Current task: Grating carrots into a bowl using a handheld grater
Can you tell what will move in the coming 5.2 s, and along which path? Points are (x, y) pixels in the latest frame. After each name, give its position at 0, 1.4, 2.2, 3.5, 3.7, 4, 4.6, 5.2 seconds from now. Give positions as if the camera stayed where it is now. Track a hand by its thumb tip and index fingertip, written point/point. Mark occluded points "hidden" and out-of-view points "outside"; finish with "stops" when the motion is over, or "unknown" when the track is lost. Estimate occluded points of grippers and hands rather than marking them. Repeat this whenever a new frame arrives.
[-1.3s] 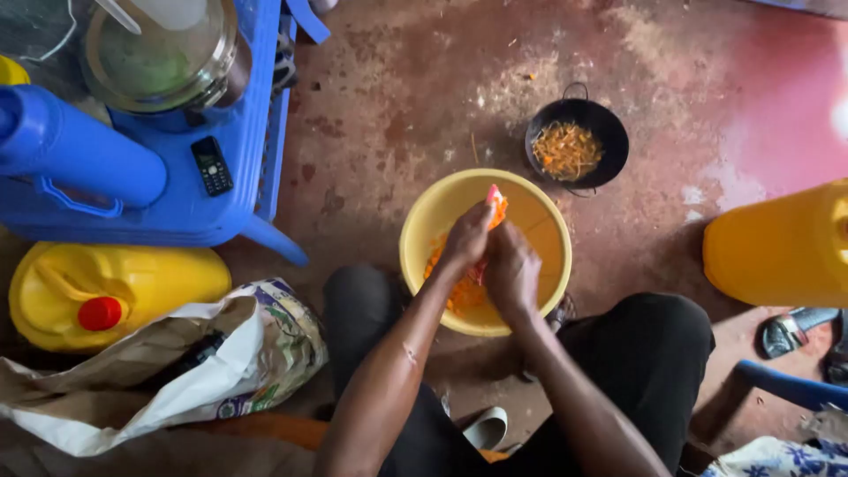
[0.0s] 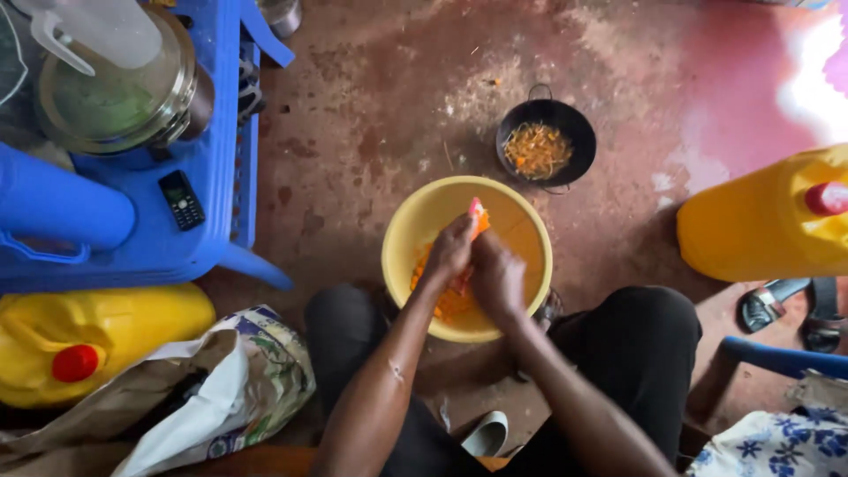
pink handheld grater: (473, 235) (476, 235) (481, 246) (464, 303) (469, 313) (470, 307) (483, 285) (479, 282)
short carrot piece: hidden hidden (511, 214) (478, 314) (480, 315) (483, 314) (490, 301) (484, 306)
left hand: (478, 212)/(482, 209) (478, 213)/(484, 210) (487, 215)/(497, 212) (463, 281)/(462, 267) (463, 284)/(468, 271) (467, 281)/(482, 286) (492, 277)/(490, 278) (474, 265)/(482, 260)
right hand: (476, 256)/(477, 260) (478, 252)/(477, 261) (514, 221)/(517, 214) (465, 329)/(477, 313) (468, 327)/(481, 313) (474, 325)/(483, 310) (480, 309)/(491, 305) (479, 309)/(486, 308)

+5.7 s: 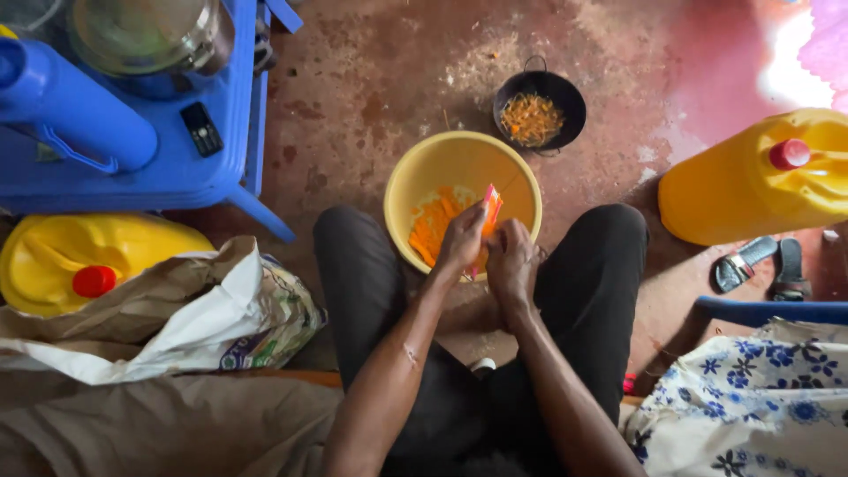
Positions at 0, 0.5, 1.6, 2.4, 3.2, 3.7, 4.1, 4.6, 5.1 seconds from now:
pink handheld grater: (488, 220) (491, 220) (488, 210) (483, 199) (488, 193) (484, 203) (499, 208) (476, 206) (482, 207)
short carrot piece: (492, 235) (497, 226) (494, 214) hidden hidden hidden hidden hidden hidden
left hand: (486, 207)/(490, 199) (490, 206)/(497, 195) (489, 200)/(495, 190) (480, 183)/(489, 174) (487, 177)/(494, 170) (481, 187)/(485, 183) (504, 190)/(512, 187) (481, 186)/(487, 179) (491, 184)/(497, 177)
right hand: (490, 234)/(496, 236) (494, 226)/(504, 230) (494, 215)/(500, 215) (499, 214)/(497, 202) (488, 206)/(492, 207) (486, 221)/(487, 220) (504, 215)/(514, 211) (475, 209)/(482, 208) (486, 216)/(491, 210)

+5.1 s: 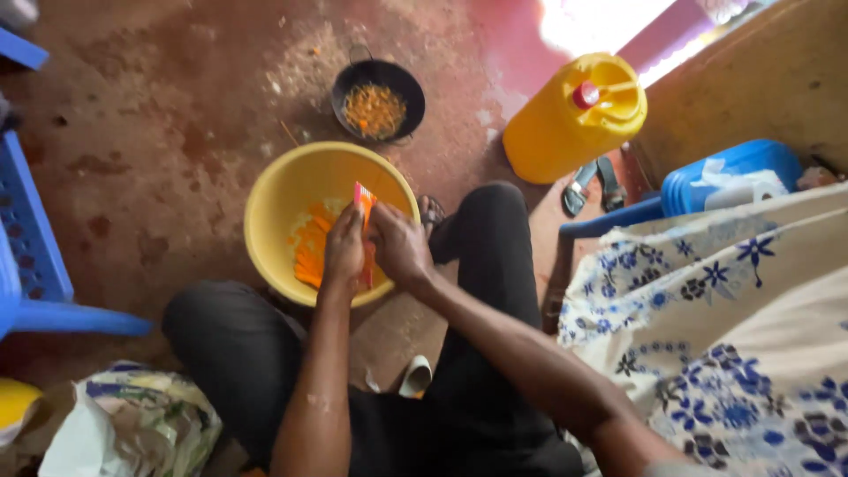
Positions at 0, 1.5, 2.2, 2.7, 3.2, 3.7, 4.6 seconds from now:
left hand: (365, 202)/(368, 191) (354, 210)/(352, 200) (360, 208)/(363, 195) (357, 206)/(359, 194) (347, 201)/(348, 187) (349, 196)/(350, 186) (357, 195)/(358, 183)
right hand: (371, 232)/(374, 225) (373, 241)/(378, 239) (400, 244)/(395, 240) (365, 250)/(370, 252) (360, 245)/(361, 245) (356, 251)/(361, 247) (369, 219)/(375, 218)

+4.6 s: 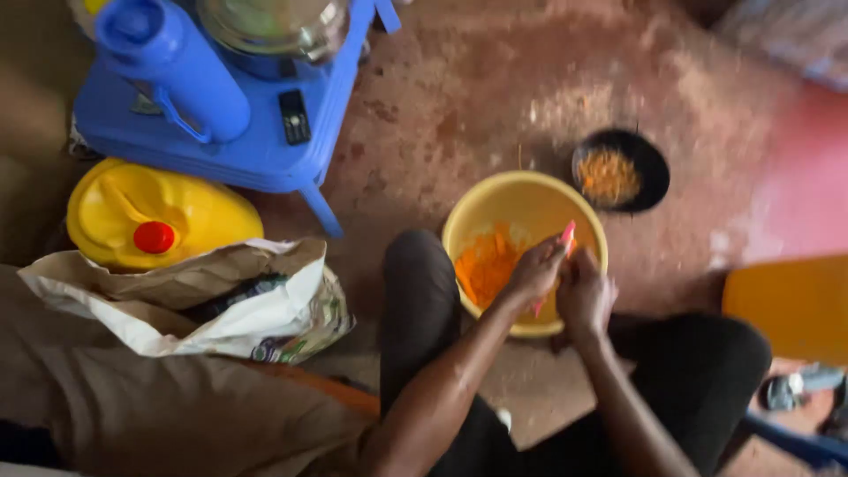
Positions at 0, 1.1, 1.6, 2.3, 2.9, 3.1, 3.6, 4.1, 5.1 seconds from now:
pink handheld grater: (560, 257) (569, 258) (573, 258) (572, 256) (579, 260) (578, 263) (572, 260) (568, 258) (557, 246)
short carrot piece: hidden hidden (584, 260) hidden hidden hidden hidden hidden (567, 251)
left hand: (572, 240)/(576, 231) (574, 241)/(584, 242) (580, 244)/(586, 244) (580, 242)/(587, 242) (584, 246)/(592, 248) (585, 251)/(594, 250) (580, 242)/(585, 239) (575, 238)/(581, 232) (563, 228)/(567, 223)
right hand: (563, 266)/(568, 268) (566, 285)/(569, 285) (587, 270)/(583, 266) (587, 265)/(588, 268) (580, 283)/(582, 288) (589, 272)/(593, 281) (583, 269)/(582, 276) (577, 266)/(578, 272) (567, 254)/(568, 259)

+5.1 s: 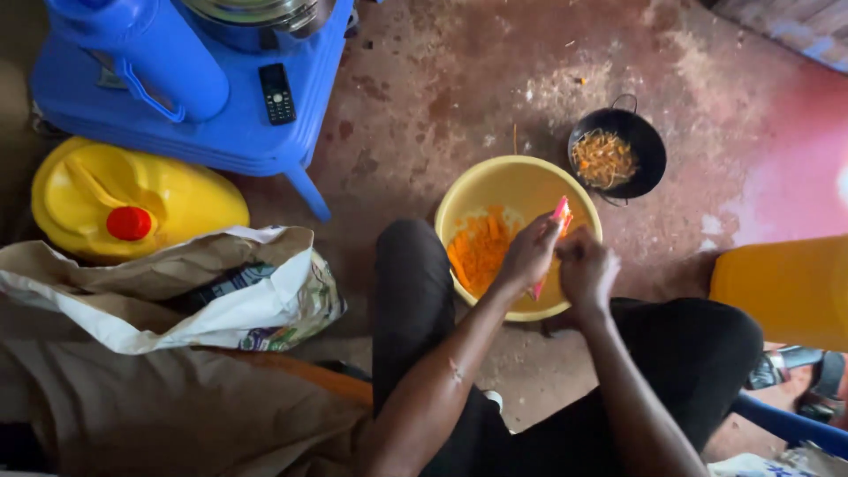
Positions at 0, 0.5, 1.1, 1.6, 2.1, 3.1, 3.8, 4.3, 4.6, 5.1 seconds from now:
pink handheld grater: (554, 236) (551, 241) (544, 246) (538, 244) (544, 215) (559, 201) (638, 141) (614, 119) (627, 136) (618, 152)
short carrot piece: (563, 241) (556, 242) (547, 243) (546, 246) (586, 231) (710, 141) hidden hidden hidden hidden
left hand: (561, 218)/(565, 212) (557, 222)/(560, 217) (549, 227)/(548, 220) (542, 226)/(538, 220) (560, 194)/(552, 200) (580, 196)/(550, 200) (629, 161)/(622, 138) (621, 119)/(602, 137) (634, 133)/(607, 156) (625, 162)/(602, 159)
right hand: (563, 244)/(564, 249) (555, 252)/(551, 259) (545, 255)/(552, 251) (540, 254)/(546, 255) (578, 236)/(585, 229) (700, 144)/(715, 140) (542, 225)/(548, 221) (475, 228)/(481, 226) (470, 242)/(477, 239) (456, 272)/(463, 272)

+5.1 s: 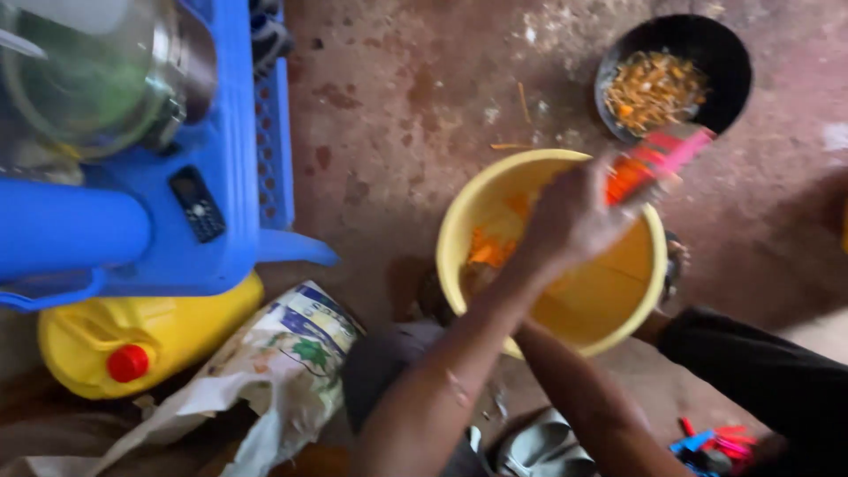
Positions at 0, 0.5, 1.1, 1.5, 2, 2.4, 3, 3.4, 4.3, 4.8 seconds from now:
pink handheld grater: (647, 164) (611, 156) (537, 240) (528, 278) (567, 243) (562, 249) (560, 246) (561, 241) (571, 250) (571, 233)
long peeled carrot: hidden hidden (606, 251) (595, 277) (599, 261) (575, 264) (581, 263) stops
left hand: (661, 189)/(624, 171) (635, 178)/(602, 158) (558, 227)/(551, 231) (528, 258)/(532, 233) (571, 215)/(568, 190) (574, 226)/(574, 195) (570, 224)/(570, 195) (568, 225)/(568, 198) (577, 228)/(579, 205) (576, 219)/(580, 196)
right hand: (482, 291)/(490, 287) (512, 313)/(516, 306) (604, 272)/(609, 240) (594, 295)/(600, 299) (588, 272)/(592, 249) (568, 275)/(576, 256) (571, 269)/(584, 258) (568, 280)/(573, 274) (573, 275)/(578, 276) (572, 273)/(577, 273)

